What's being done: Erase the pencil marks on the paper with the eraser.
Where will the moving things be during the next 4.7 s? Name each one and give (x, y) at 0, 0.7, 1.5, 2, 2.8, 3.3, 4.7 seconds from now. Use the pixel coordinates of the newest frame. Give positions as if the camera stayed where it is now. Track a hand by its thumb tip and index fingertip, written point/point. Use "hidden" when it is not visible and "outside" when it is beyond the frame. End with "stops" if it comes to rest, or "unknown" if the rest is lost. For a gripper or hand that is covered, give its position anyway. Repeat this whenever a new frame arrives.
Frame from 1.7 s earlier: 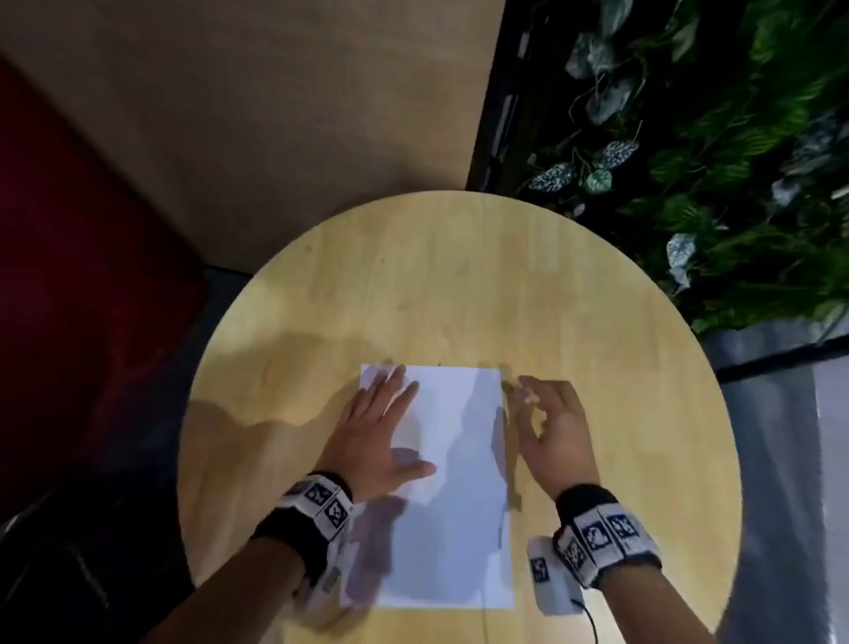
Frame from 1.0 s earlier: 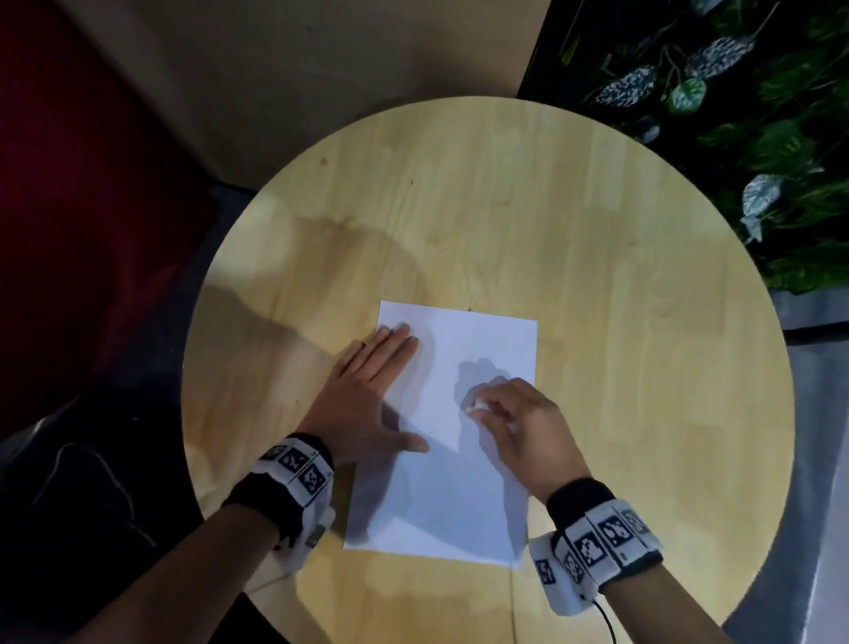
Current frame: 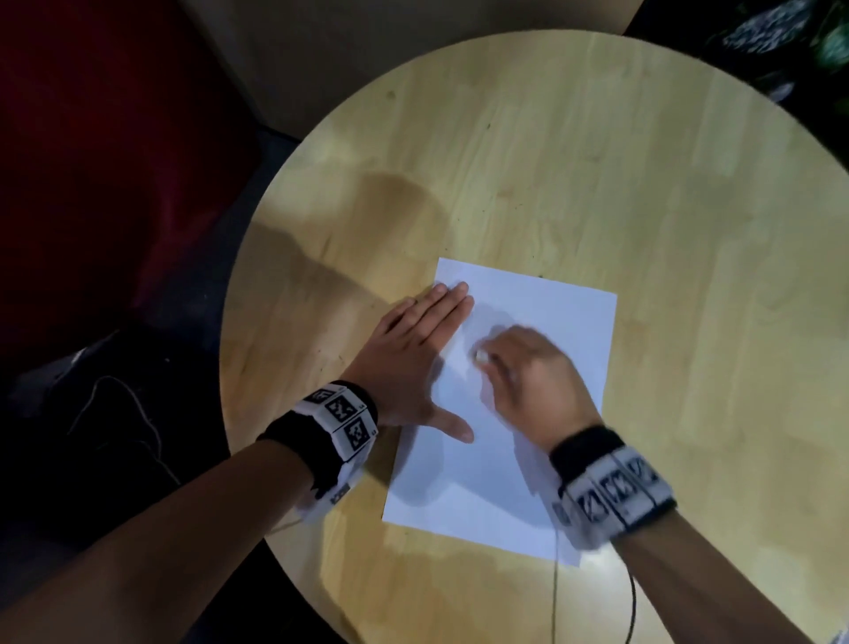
small white eraser: (480, 356) (464, 391) (460, 396) (466, 328) (488, 333) (476, 310) (453, 403)
right hand: (485, 358)/(481, 362) (477, 397)/(469, 402) (469, 403)/(468, 412) (478, 332)/(476, 340) (499, 339)/(493, 342) (479, 310)/(481, 319) (459, 410)/(457, 420)

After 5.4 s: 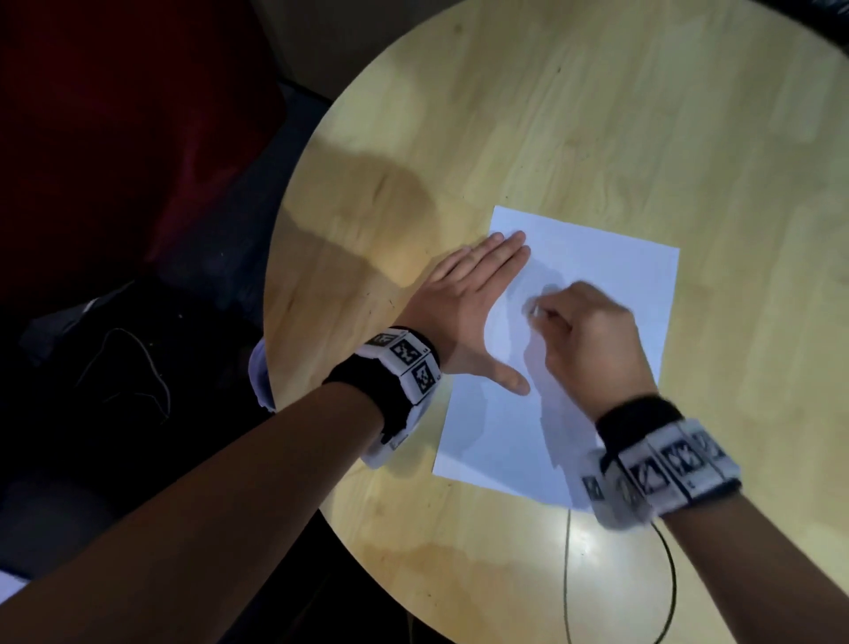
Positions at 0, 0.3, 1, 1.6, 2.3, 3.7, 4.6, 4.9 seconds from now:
white sheet of paper: (564, 356) (564, 356) (564, 356) (564, 356) (564, 356) (564, 356) (564, 356) (573, 374)
small white eraser: (536, 311) (541, 352) (504, 329) (498, 386) (504, 397) (523, 355) (536, 325) (542, 372)
left hand: (530, 384)/(519, 247) (485, 412)/(494, 276) (493, 426)/(500, 280) (495, 430)/(501, 277) (494, 430)/(501, 279) (494, 431)/(501, 279) (496, 430)/(501, 279) (508, 426)/(488, 278)
right hand: (550, 316)/(540, 321) (549, 355)/(542, 351) (513, 333)/(510, 340) (505, 388)/(498, 396) (515, 406)/(503, 409) (538, 365)/(526, 367) (548, 332)/(537, 334) (548, 375)/(541, 375)

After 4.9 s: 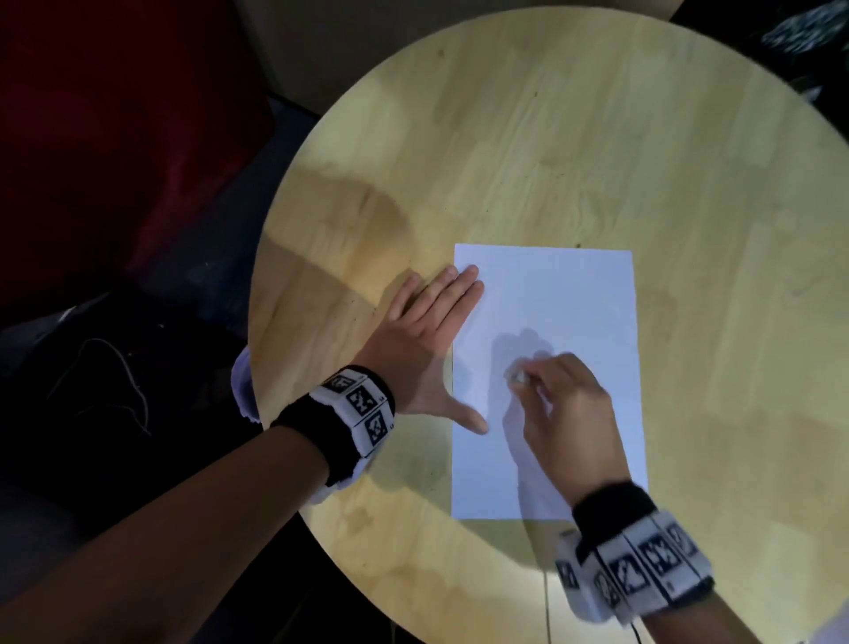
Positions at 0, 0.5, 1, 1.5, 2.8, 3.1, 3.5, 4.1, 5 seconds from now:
white sheet of paper: (548, 377) (548, 363) (518, 339) stops
small white eraser: (520, 377) (545, 343) (489, 294) (462, 304) (466, 262) hidden hidden hidden (466, 360)
left hand: (488, 430)/(469, 287) (476, 449)/(447, 390) (470, 377)/(445, 249) (469, 387)/(448, 253) stops
right hand: (526, 380)/(519, 380) (550, 351)/(543, 333) (490, 301)/(486, 297) (478, 314)/(470, 320) (484, 269)/(476, 278) (482, 324)/(473, 322) (483, 303)/(476, 310) (482, 341)/(481, 349) (479, 375)/(470, 375)

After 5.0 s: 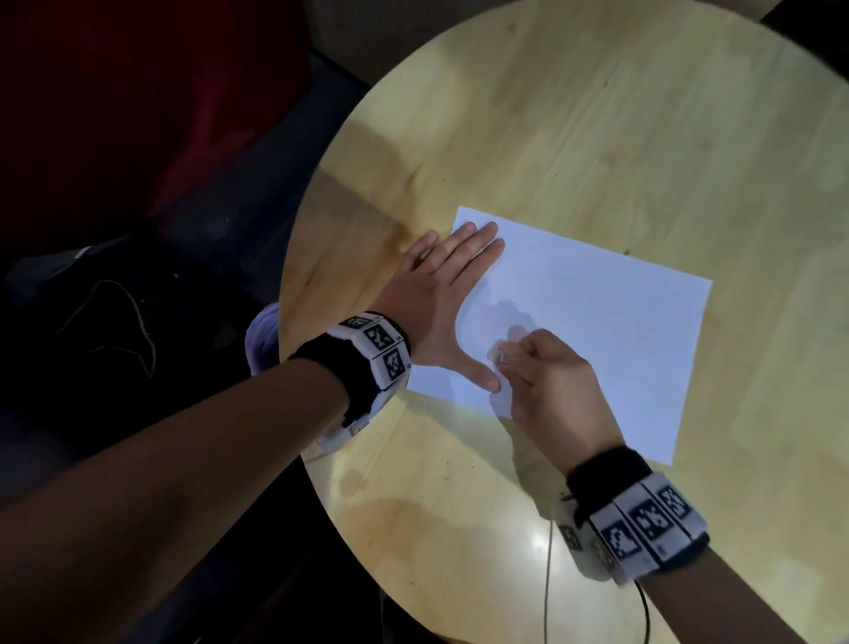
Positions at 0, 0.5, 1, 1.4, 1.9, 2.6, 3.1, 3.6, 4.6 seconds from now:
small white eraser: (499, 356) (500, 343) (476, 297) (477, 273) hidden hidden (490, 261) hidden hidden
left hand: (501, 383)/(491, 241) (475, 397)/(475, 264) (476, 395)/(472, 247) (479, 392)/(472, 245) (479, 395)/(475, 247) (478, 395)/(475, 247) (477, 397)/(473, 248) (482, 395)/(475, 243) (482, 393)/(475, 239)
right hand: (512, 373)/(501, 371) (507, 347)/(502, 351) (494, 316)/(493, 322) (494, 290)/(496, 297) (507, 285)/(506, 297) (510, 318)/(506, 324) (513, 273)/(511, 282) (504, 344)/(497, 333) (505, 391)/(490, 385)

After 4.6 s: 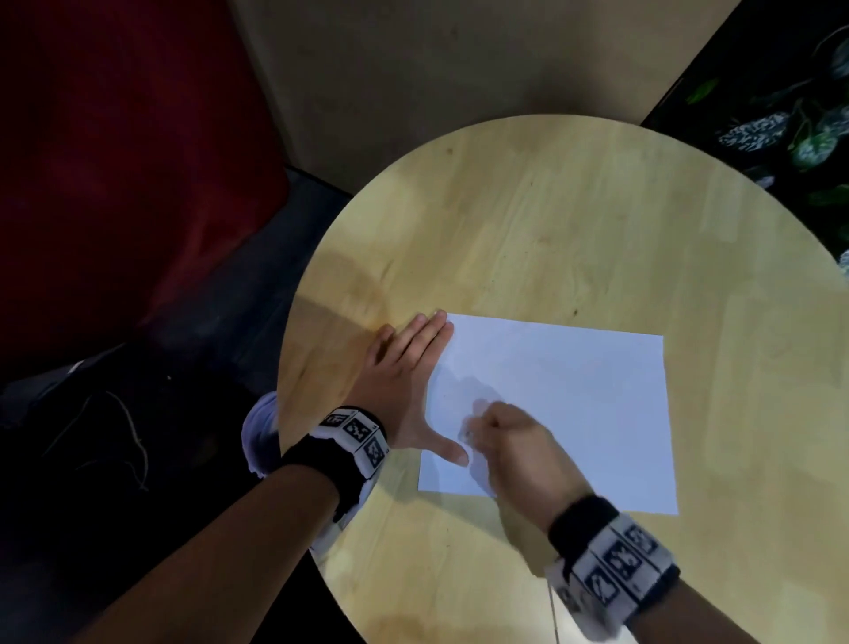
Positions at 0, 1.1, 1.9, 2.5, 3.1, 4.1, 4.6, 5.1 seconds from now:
white sheet of paper: (550, 410) (550, 410) (550, 410) (550, 410) (550, 410) (550, 410) (563, 461) (565, 436)
small white eraser: hidden hidden (467, 333) (452, 437) (461, 342) hidden hidden (506, 404)
left hand: (470, 457)/(444, 320) (470, 460)/(446, 323) (469, 461)/(443, 324) (468, 457)/(443, 325) (469, 460)/(445, 324) (467, 463)/(443, 328) (468, 465)/(448, 329) (491, 452)/(484, 354)
right hand: (490, 453)/(476, 449) (491, 383)/(482, 383) (484, 341)/(479, 348) (470, 451)/(462, 457) (482, 353)/(477, 360) (502, 422)/(496, 429) (495, 470)/(490, 461) (512, 409)/(502, 403)

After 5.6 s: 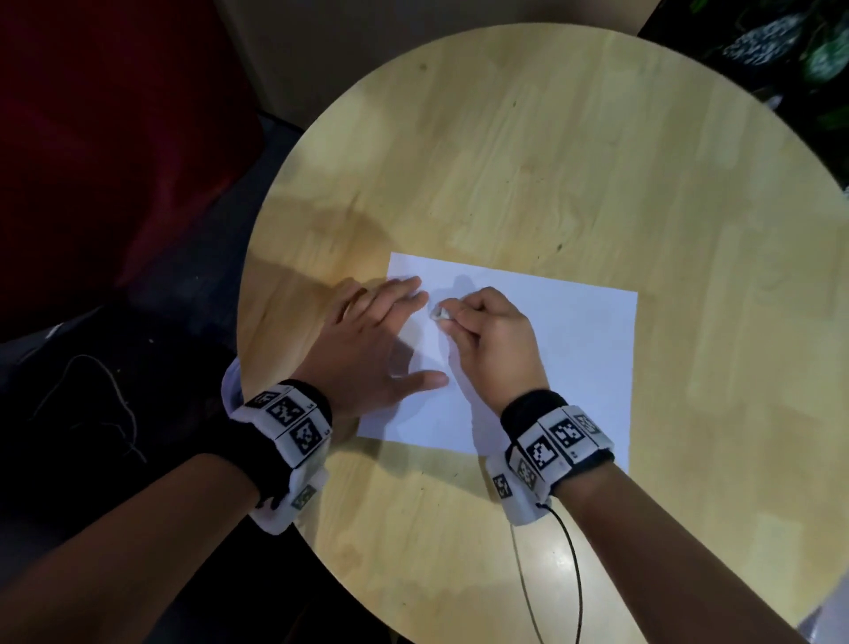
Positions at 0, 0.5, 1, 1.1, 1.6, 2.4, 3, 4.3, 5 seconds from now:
white sheet of paper: (504, 361) (502, 360) (502, 360) (502, 360) (495, 372) (478, 328) (466, 315) stops
small white eraser: (443, 313) (435, 329) (446, 291) (443, 350) (498, 347) (478, 330) (418, 329) (433, 431) (433, 328)
left hand: (446, 383)/(420, 291) (442, 409)/(420, 281) (441, 415)/(419, 280) (440, 413)/(418, 280) (426, 411)/(387, 331) (402, 424)/(395, 366) (416, 407)/(395, 272) (408, 424)/(393, 274) (432, 422)/(419, 293)
right hand: (448, 322)/(442, 311) (457, 350)/(444, 344) (458, 300)/(456, 310) (455, 356)/(459, 367) (506, 351)/(499, 359) (478, 338)/(471, 335) (420, 335)/(419, 334) (452, 442)/(437, 444) (441, 333)/(434, 325)

